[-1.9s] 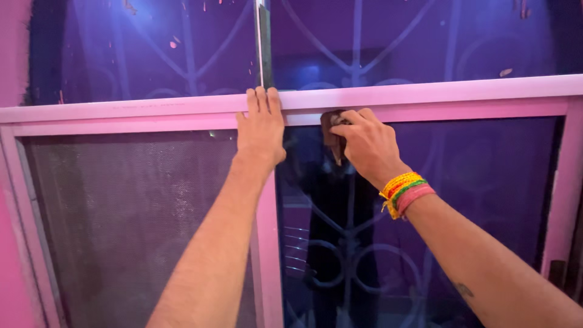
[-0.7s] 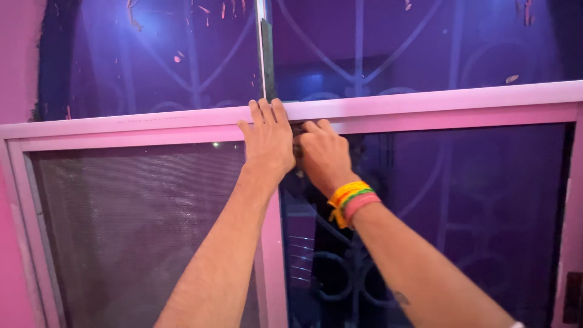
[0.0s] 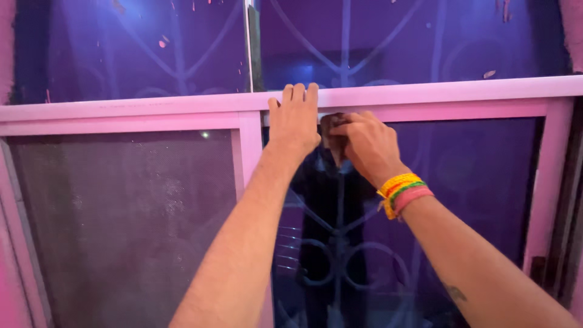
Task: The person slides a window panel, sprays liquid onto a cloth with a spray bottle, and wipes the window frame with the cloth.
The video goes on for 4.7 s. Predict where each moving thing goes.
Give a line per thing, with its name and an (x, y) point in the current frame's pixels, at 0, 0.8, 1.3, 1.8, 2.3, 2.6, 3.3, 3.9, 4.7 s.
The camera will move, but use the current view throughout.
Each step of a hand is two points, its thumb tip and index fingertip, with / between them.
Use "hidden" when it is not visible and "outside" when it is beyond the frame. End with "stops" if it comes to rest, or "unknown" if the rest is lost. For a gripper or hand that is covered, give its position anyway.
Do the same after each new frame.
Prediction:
dark brown cloth: (332, 136) (322, 137) (317, 136) (346, 134) (323, 139) (348, 135) (365, 134) (346, 133) (348, 134)
left hand: (309, 129)/(312, 90) (308, 140)/(312, 90) (306, 133)/(311, 88) (310, 144)/(311, 90) (306, 138)/(310, 89) (304, 148)/(311, 90) (305, 143)/(311, 89) (304, 139)/(311, 89) (305, 131)/(310, 89)
right hand: (346, 144)/(331, 133) (331, 146)/(317, 137) (317, 136)/(313, 132) (359, 138)/(347, 130) (332, 146)/(319, 137) (363, 135)/(349, 129) (379, 134)/(365, 127) (360, 138)/(347, 134) (361, 137)/(349, 132)

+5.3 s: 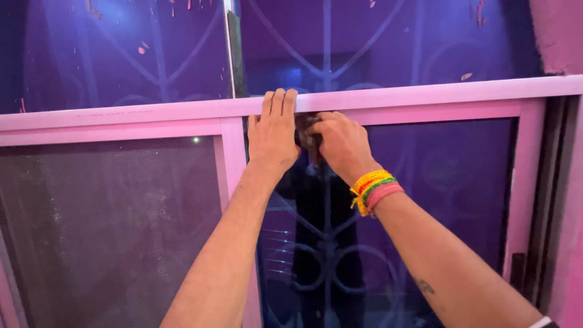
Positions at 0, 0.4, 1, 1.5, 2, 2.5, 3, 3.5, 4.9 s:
dark brown cloth: (308, 136) (354, 134) (346, 137) (305, 138) (354, 139) (328, 147) (356, 137) (364, 138) (349, 139)
left hand: (292, 145)/(291, 92) (288, 145)/(294, 91) (285, 141)/(292, 90) (288, 144)/(293, 91) (294, 133)/(294, 97) (318, 137)/(322, 88) (324, 145)/(323, 89) (322, 143)/(321, 90) (320, 141)/(320, 89)
right hand: (316, 138)/(310, 134) (370, 134)/(356, 128) (362, 138)/(348, 133) (314, 145)/(305, 137) (368, 138)/(355, 134) (330, 143)/(323, 135) (370, 138)/(358, 129) (380, 140)/(366, 135) (361, 151)/(351, 138)

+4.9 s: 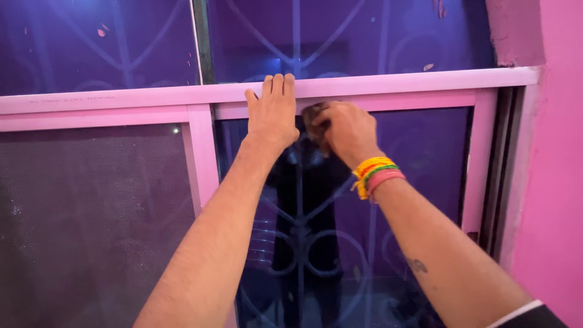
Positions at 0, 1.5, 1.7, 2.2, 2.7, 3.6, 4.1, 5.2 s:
dark brown cloth: (315, 127) (315, 124) (345, 123) (326, 132) (362, 126) (337, 127) (375, 122) (344, 125)
left hand: (288, 129)/(287, 76) (291, 127)/(288, 73) (294, 127)/(287, 75) (318, 116)/(323, 69) (324, 124)/(323, 70) (325, 128)/(322, 71) (326, 135)/(321, 73) (320, 128)/(322, 71)
right hand: (326, 138)/(317, 125) (333, 122)/(318, 118) (367, 121)/(351, 116) (330, 127)/(322, 119) (376, 127)/(364, 120) (341, 128)/(334, 124) (393, 118)/(379, 114) (362, 121)/(347, 117)

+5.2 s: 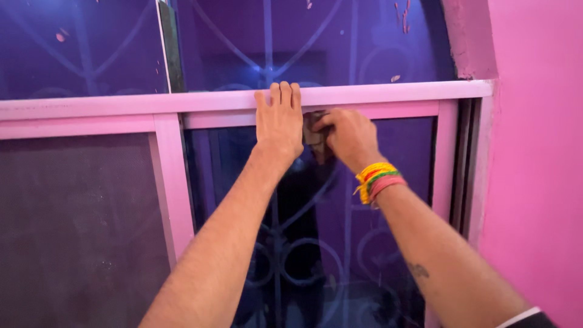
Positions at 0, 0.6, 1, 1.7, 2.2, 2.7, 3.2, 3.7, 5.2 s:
dark brown cloth: (315, 135) (314, 133) (356, 129) (364, 129) (326, 134) (321, 133) (356, 130) (334, 131) (328, 132)
left hand: (291, 138)/(292, 81) (294, 137)/(292, 83) (296, 142)/(294, 84) (299, 137)/(305, 84) (300, 139)/(303, 83) (301, 143)/(303, 84) (300, 143)/(303, 83) (301, 140)/(303, 83) (305, 142)/(313, 81)
right hand: (332, 131)/(317, 127) (328, 128)/(315, 125) (370, 125)/(356, 123) (380, 126)/(366, 123) (341, 135)/(328, 129) (333, 129)/(321, 126) (374, 127)/(361, 125) (351, 127)/(337, 126) (345, 129)/(332, 124)

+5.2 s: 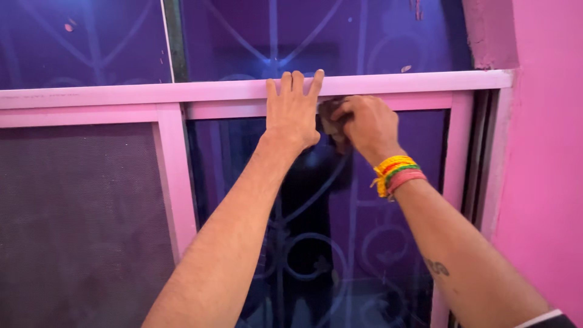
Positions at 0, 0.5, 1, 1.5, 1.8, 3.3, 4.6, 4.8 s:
dark brown cloth: (332, 124) (341, 123) (378, 120) (364, 122) (363, 120) (347, 123) (355, 122) (364, 123)
left hand: (308, 133)/(318, 70) (323, 127)/(323, 71) (329, 134)/(324, 71) (329, 129)/(338, 72) (331, 128)/(338, 70) (329, 125)/(337, 70) (336, 129)/(341, 70) (335, 128)/(337, 70)
right hand: (350, 120)/(337, 115) (354, 121)/(343, 117) (398, 116)/(383, 109) (385, 121)/(371, 114) (383, 121)/(368, 113) (362, 120)/(349, 114) (375, 120)/(360, 115) (380, 118)/(368, 118)

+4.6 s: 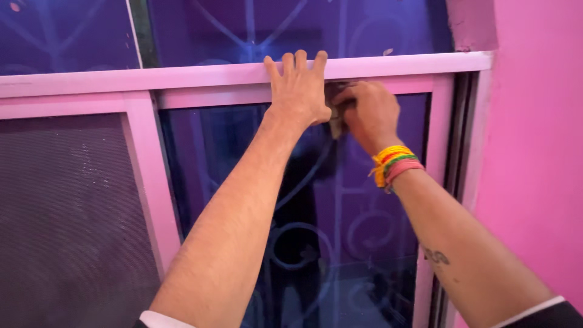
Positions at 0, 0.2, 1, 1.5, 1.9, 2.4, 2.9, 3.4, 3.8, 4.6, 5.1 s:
dark brown cloth: (336, 108) (345, 109) (371, 106) (340, 106) (367, 102) (343, 106) (346, 104) (393, 104) (362, 104) (378, 106) (362, 105)
left hand: (317, 115)/(320, 53) (316, 115)/(316, 53) (315, 111)/(322, 53) (321, 113)/(322, 52) (323, 120)/(318, 53) (319, 121)/(317, 54) (331, 98)/(330, 52) (341, 109)/(344, 52) (340, 109)/(343, 54) (340, 107)/(344, 52) (349, 118)/(343, 51)
right hand: (356, 106)/(342, 101) (362, 104)/(350, 103) (389, 98)/(375, 94) (357, 103)/(343, 98) (385, 97)/(370, 90) (360, 99)/(346, 97) (347, 97)/(341, 98) (411, 97)/(395, 93) (375, 101)/(362, 96) (393, 100)/(378, 98) (378, 99)/(364, 94)

